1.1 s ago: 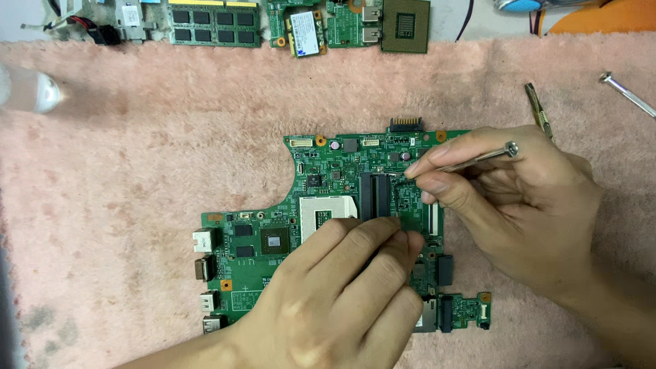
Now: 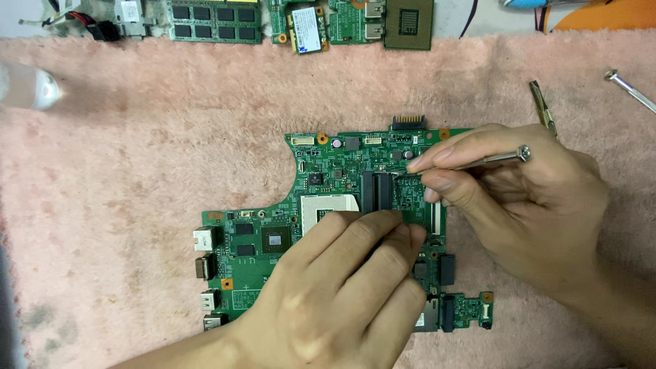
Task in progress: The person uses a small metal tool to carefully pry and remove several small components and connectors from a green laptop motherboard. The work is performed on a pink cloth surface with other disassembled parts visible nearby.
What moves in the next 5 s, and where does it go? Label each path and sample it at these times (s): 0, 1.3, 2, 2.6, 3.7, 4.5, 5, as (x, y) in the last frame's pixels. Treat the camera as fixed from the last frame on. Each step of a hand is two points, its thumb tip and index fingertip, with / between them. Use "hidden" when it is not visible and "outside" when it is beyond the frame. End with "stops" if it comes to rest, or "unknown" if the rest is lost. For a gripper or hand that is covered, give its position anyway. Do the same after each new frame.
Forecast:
long silver precision screwdriver: (467, 165) (528, 179) (530, 189) (522, 186) (515, 186) (596, 145) (554, 155)
small silver precision screwdriver with dark tip: hidden (402, 220) (400, 210) (391, 205) (393, 202) (336, 168) (254, 113)
left hand: (420, 268)/(400, 278) (422, 238)/(380, 241) (418, 226)/(381, 231) (411, 214)/(370, 224) (415, 211)/(373, 222) (360, 175)/(307, 201) (276, 122)/(223, 127)
right hand: (427, 170)/(448, 162) (473, 192)/(502, 183) (464, 201)/(500, 201) (466, 194)/(490, 194) (459, 190)/(481, 196) (520, 133)/(570, 130) (493, 142)/(529, 143)

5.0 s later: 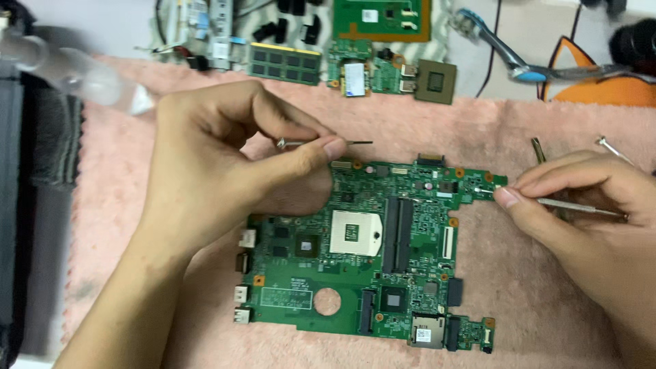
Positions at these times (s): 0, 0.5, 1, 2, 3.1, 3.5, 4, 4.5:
long silver precision screwdriver: (551, 203) (496, 209) (448, 168) (406, 186) (412, 181) (404, 183) (401, 183) (409, 179)
small silver precision screwdriver with dark tip: (325, 144) (280, 165) (285, 164) (282, 156) (280, 154) (284, 156) stops
left hand: (339, 151)/(301, 150) (296, 179)/(267, 178) (301, 175)/(264, 179) (297, 167)/(258, 171) (296, 166)/(259, 169) (298, 168)/(266, 173) stops
right hand: (501, 188)/(531, 191) (452, 220)/(466, 197) (438, 173)/(425, 171) (375, 186)/(383, 177) (387, 187)/(393, 169) (378, 185)/(385, 174) (374, 188)/(378, 173) (382, 184)/(386, 169)

